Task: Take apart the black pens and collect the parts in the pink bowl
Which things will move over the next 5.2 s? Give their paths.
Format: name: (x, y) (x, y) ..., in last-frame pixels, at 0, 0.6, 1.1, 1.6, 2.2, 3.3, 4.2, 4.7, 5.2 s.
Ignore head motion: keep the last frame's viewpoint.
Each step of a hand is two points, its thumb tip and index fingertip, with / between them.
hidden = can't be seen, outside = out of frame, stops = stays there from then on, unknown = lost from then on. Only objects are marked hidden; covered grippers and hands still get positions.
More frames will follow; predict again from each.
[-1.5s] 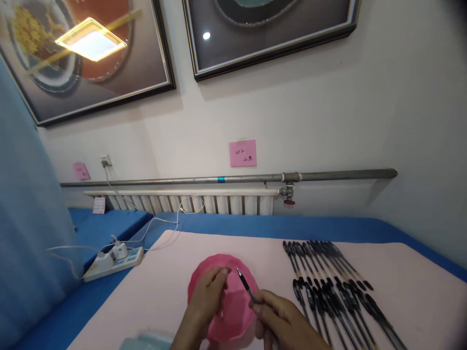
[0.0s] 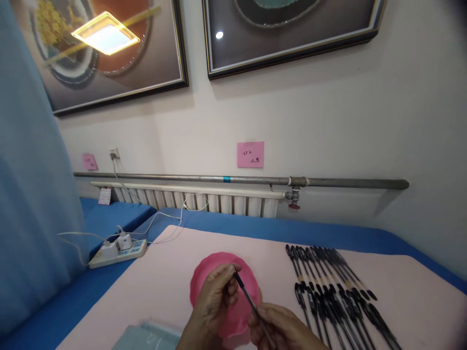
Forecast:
black pen: (253, 306) (251, 314) (257, 296) (254, 298) (253, 304) (255, 304) (231, 304) (219, 305) (219, 305)
black pen: (304, 310) (304, 310) (304, 310) (304, 310) (304, 310) (304, 310) (304, 310) (304, 310) (302, 322)
pen ink refill: hidden hidden hidden hidden hidden (234, 275) (233, 287) (279, 313) (279, 313)
left hand: (233, 265)/(239, 268) (222, 259)/(225, 264) (208, 277)/(211, 276) (240, 271)/(249, 272) (238, 266)/(240, 273) (230, 265)/(234, 271) (225, 283)/(228, 291) (194, 276)/(196, 267) (217, 295)/(225, 291)
right hand: (253, 302)/(252, 320) (250, 320)/(253, 323) (256, 304)/(261, 312) unknown

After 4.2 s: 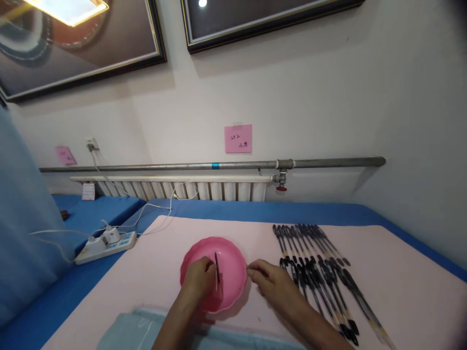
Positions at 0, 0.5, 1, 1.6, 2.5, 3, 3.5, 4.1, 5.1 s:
black pen: (222, 283) (210, 284) (210, 284) hidden hidden hidden hidden hidden hidden
black pen: (288, 290) (288, 290) (286, 292) (264, 304) (269, 312) (264, 315) (267, 314) (267, 317) (273, 316)
pen ink refill: (217, 268) (255, 284) stops
left hand: (215, 264)/(218, 271) (184, 261)/(187, 253) (208, 276)/(215, 271) (241, 258)/(247, 259) (252, 268)/(261, 272) (245, 264)/(249, 269) (245, 264)/(248, 270) (245, 264)/(251, 270) (245, 269)/(248, 280)
right hand: (247, 267)/(245, 273) (310, 255)/(304, 259) (292, 293)/(293, 300) (270, 317)/(272, 324) (277, 321)/(275, 330) (269, 316)/(271, 335) (270, 329)/(276, 343) (272, 330)/(275, 339) (276, 327)/(282, 332)

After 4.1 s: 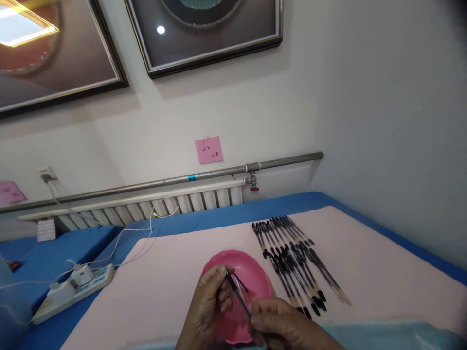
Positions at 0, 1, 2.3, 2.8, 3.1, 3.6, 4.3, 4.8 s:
black pen: (245, 307) (252, 305) (261, 322) (266, 297) (271, 319) (268, 287) (290, 282) (289, 284)
pen ink refill: hidden hidden (213, 276) (237, 291) (248, 298) stops
left hand: (225, 266)/(232, 270) (227, 270)/(232, 281) (203, 257)/(201, 268) (231, 268)/(229, 284) (216, 263)/(217, 277) (214, 277)/(218, 279) (235, 266)/(233, 267) (243, 283)/(239, 280)
right hand: (253, 319)/(257, 327) (259, 316)/(263, 319) (271, 340)/(270, 342) (265, 305)/(264, 303) (272, 326)/(266, 312) (264, 285)/(263, 289) (280, 277)/(283, 283) (279, 278)/(282, 284)

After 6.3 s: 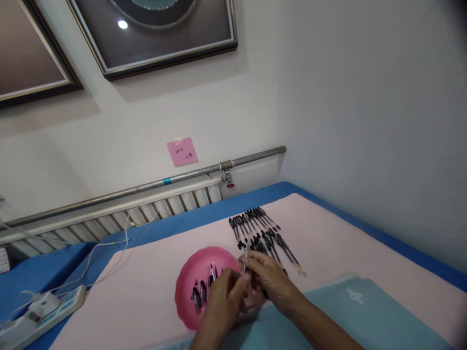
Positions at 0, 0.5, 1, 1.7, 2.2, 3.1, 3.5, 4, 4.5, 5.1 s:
black pen: (244, 266) (246, 261) (243, 261) (206, 268) hidden hidden hidden hidden hidden hidden
black pen: hidden hidden hidden (244, 266) (244, 266) (245, 258) (216, 287) (227, 287) (222, 294) (221, 297)
left hand: (247, 272)/(245, 286) (247, 272)/(244, 284) (246, 272)/(242, 283) (211, 269)/(214, 278) (208, 280)/(206, 282) (217, 285)/(216, 292) (207, 253)/(211, 264) (203, 278)/(195, 288) (212, 257)/(218, 258) (211, 256)/(211, 266)
right hand: (241, 254)/(245, 266) (241, 254)/(241, 261) (241, 255)/(238, 255) (230, 275)/(232, 276) (262, 248)/(261, 252) (261, 268)/(261, 277) (241, 299)/(237, 304) (241, 289)/(241, 290) (238, 294)/(237, 301) (229, 296)/(233, 304)

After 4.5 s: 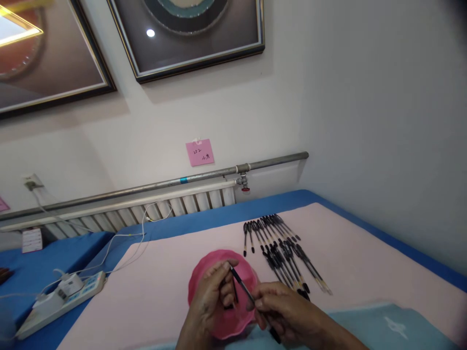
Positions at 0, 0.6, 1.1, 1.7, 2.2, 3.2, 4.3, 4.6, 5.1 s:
black pen: (253, 301) (252, 305) (249, 309) (254, 307) (259, 309) (253, 324) (262, 301) (263, 291) (266, 271)
left hand: (231, 261)/(236, 263) (231, 259)/(229, 270) (231, 260)/(226, 275) (232, 260)/(223, 274) (209, 266)/(206, 277) (208, 258)/(203, 267) (220, 272)/(210, 285) (236, 277)/(231, 290) (257, 282)/(266, 310)
right hand: (258, 304)/(257, 311) (249, 304)/(253, 313) (247, 294)/(251, 307) (248, 308)/(256, 306) (256, 311)/(261, 308) (255, 326)/(258, 331) (256, 292)/(260, 297) (257, 275)/(265, 284) (262, 268)/(265, 275)

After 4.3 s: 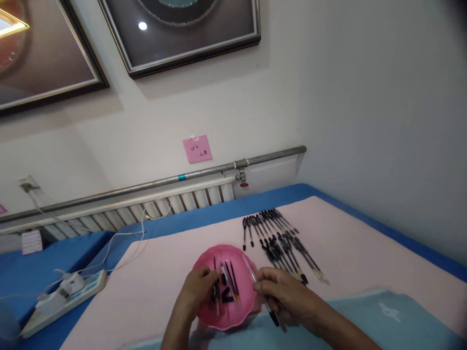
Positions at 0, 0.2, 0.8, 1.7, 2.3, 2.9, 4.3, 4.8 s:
black pen: (261, 293) (262, 282) (264, 264) (264, 261) (232, 285) hidden hidden hidden
black pen: hidden hidden hidden (279, 257) (279, 257) hidden (247, 309) (245, 308)
pen ink refill: (217, 284) (230, 279) hidden hidden hidden hidden hidden hidden
left hand: (219, 266)/(210, 279) (235, 271)/(230, 283) (256, 275)/(265, 301) (243, 274)/(247, 293) (215, 279)/(215, 286) (220, 273)/(221, 283) (226, 266)/(228, 274) (223, 266)/(230, 268)
right hand: (255, 284)/(259, 289) (256, 268)/(263, 276) (261, 261)/(264, 267) (260, 261)/(259, 264) (256, 264)/(256, 269) unknown

